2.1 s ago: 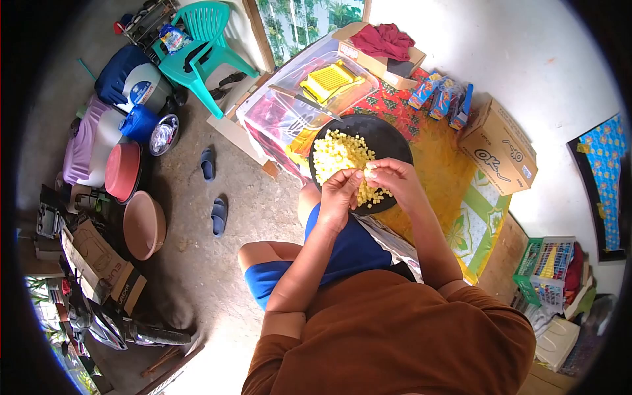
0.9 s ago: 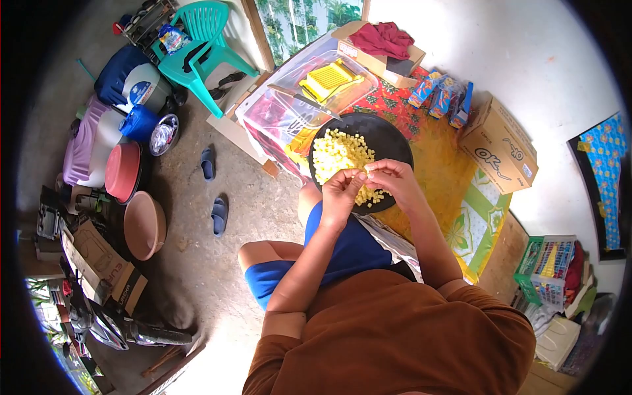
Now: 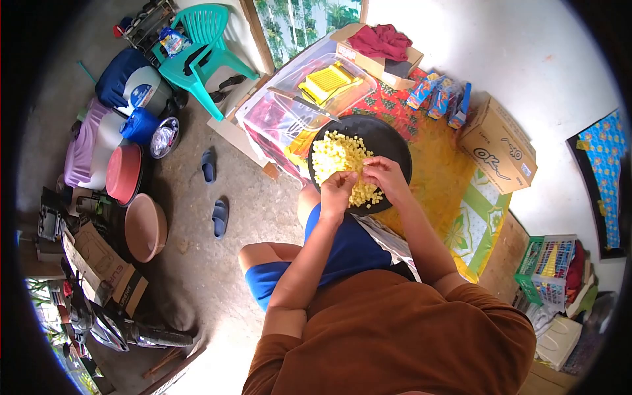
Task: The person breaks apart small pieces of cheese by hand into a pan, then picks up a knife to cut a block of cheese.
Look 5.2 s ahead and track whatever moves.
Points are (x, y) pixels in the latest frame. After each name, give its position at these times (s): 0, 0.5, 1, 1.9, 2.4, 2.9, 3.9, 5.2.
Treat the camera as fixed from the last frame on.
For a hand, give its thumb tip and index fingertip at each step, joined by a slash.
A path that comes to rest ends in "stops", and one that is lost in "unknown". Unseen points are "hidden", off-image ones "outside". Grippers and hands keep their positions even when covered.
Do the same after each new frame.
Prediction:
small pale yellow cheese piece: (363, 174) (366, 158) (364, 171) (357, 172) (359, 173) (365, 170) (367, 175) (360, 178)
left hand: (355, 172)/(356, 175) (343, 173)/(348, 175) (344, 170)/(353, 169) (352, 171)/(358, 168) (351, 172)/(359, 168) (350, 173)/(353, 171) (366, 177)/(366, 171) (335, 160)/(362, 162)
right hand: (366, 168)/(364, 163) (369, 159)/(364, 157) (366, 165)/(363, 165) (363, 171)/(359, 166) (362, 174)/(360, 169) (372, 164)/(365, 164) (376, 168)/(374, 168) (370, 181)/(369, 175)

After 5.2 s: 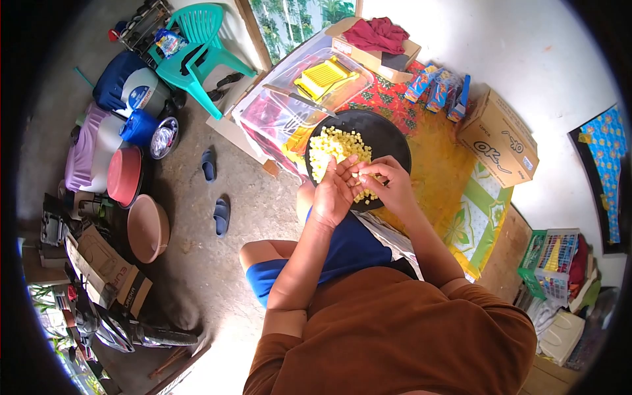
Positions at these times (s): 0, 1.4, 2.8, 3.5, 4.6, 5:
long sliced cheese chunk: hidden hidden (388, 169) (392, 167) (373, 170) (360, 191)
left hand: (330, 157)/(358, 159) (356, 166)/(369, 171) (350, 217)/(361, 220) (347, 219)/(358, 216) (345, 187)/(347, 176) (352, 184)/(356, 171)
right hand: (367, 178)/(365, 171) (370, 172)/(369, 166) (394, 167)/(394, 157) (390, 164)/(391, 153) (376, 169)/(371, 150) (363, 188)/(356, 167)

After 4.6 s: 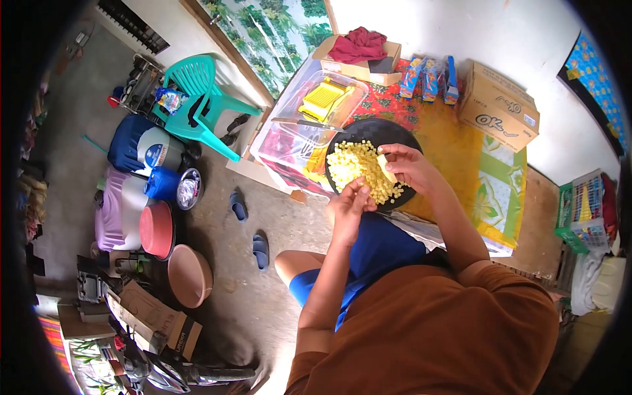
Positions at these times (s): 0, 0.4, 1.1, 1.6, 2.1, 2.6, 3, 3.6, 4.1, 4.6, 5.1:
long sliced cheese chunk: (386, 168) (378, 188) (372, 185) (389, 167) (401, 162) (400, 165) (399, 167) (395, 164) (393, 170) (391, 165) (391, 162)
left hand: (365, 189)/(365, 180) (369, 182)/(370, 171) (353, 188)/(363, 181) (368, 181)/(370, 174) (393, 156)/(393, 156) (391, 159)/(391, 157) (386, 162)/(389, 159) (376, 169)/(374, 164) (385, 165)/(380, 158) (375, 162)/(377, 160) (382, 163)/(386, 163)
right hand: (388, 166)/(380, 151) (379, 184)/(369, 167) (374, 177)/(365, 168) (394, 159)/(383, 152) (401, 156)/(397, 147) (400, 160)/(396, 150) (399, 158)/(395, 152) (400, 157)/(392, 153) (393, 167)/(389, 156) (396, 164)/(391, 155) (391, 166)/(387, 154)

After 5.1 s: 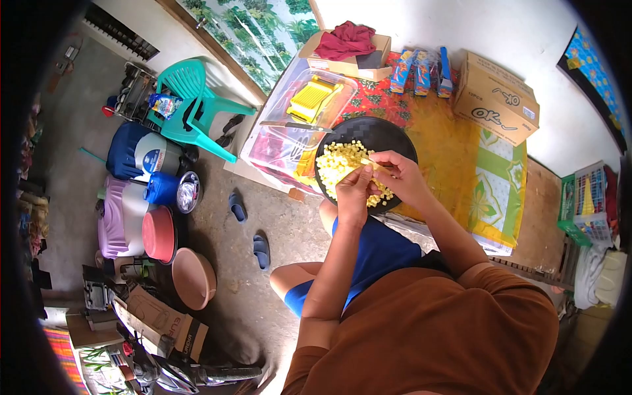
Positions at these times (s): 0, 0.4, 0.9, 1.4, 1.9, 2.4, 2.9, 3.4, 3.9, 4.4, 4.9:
long sliced cheese chunk: (377, 167) (374, 167) (387, 171) (390, 170) (391, 172) (392, 166) (388, 172) (390, 169) (387, 173) stops
left hand: (368, 168)/(373, 168) (366, 170)/(371, 170) (363, 172)/(372, 173) (366, 175)/(376, 180) (366, 175)/(377, 180) (366, 176)/(378, 178) (362, 173)/(374, 178) (360, 173)/(373, 177) (359, 177)/(367, 178) (360, 178)/(369, 182) (355, 176)/(366, 175)
right hand: (377, 172)/(374, 158) (378, 170)/(374, 157) (375, 179)/(373, 168) (379, 178)/(378, 171) (379, 180)/(380, 176) (379, 172)/(380, 167) (376, 181)/(375, 171) stops

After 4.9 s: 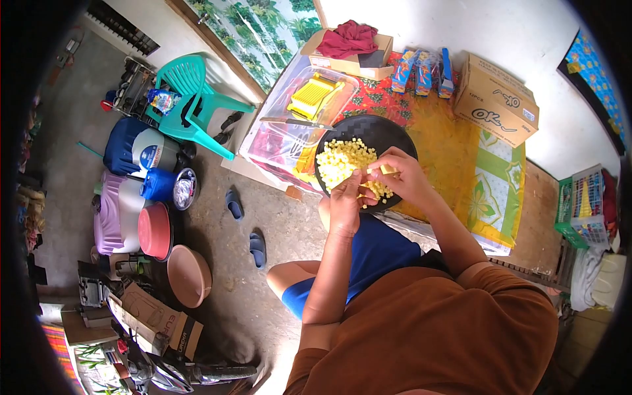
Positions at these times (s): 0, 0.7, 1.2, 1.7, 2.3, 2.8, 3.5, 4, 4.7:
long sliced cheese chunk: (388, 170) (385, 171) (367, 183) (369, 172) (368, 175) (370, 173) (386, 161) stops
left hand: (358, 172)/(368, 172) (357, 186)/(361, 182) (357, 181)/(358, 177) (371, 186)/(366, 176) (368, 185)/(367, 180) (363, 175)/(369, 174) (359, 172)/(366, 169) stops
right hand: (377, 174)/(375, 166) (382, 172)/(376, 163) (370, 181)/(360, 169) (374, 176)/(366, 158) (372, 175)/(364, 162) (374, 175)/(367, 155) (379, 164)/(373, 154) (374, 170)/(370, 159) (369, 169)/(367, 161)

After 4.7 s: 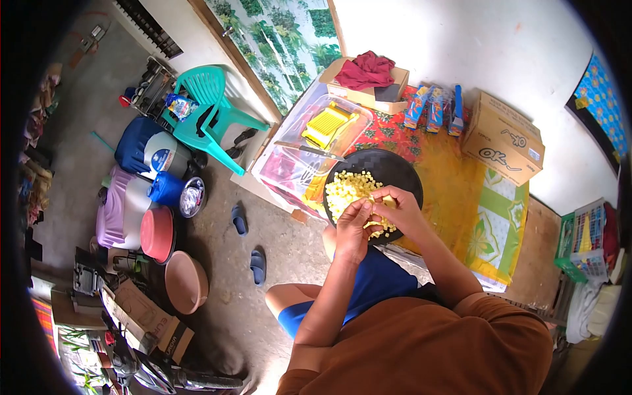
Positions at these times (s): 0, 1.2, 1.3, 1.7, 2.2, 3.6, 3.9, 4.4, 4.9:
long sliced cheese chunk: (388, 200) (402, 212) (401, 212) (397, 217) (400, 214) (394, 219) (396, 220) (397, 223) (397, 225)
left hand: (366, 204)/(370, 201) (360, 205)/(367, 202) (360, 206)/(366, 201) (361, 208)/(364, 202) (370, 212)/(370, 205) (374, 215)/(378, 214) (373, 215)/(378, 214) (372, 212)/(376, 212) (374, 212)/(376, 207)
right hand: (375, 206)/(374, 198) (390, 203)/(388, 197) (390, 204)/(387, 197) (383, 209)/(381, 204) (387, 206)/(387, 200) (381, 215)/(376, 206) stops

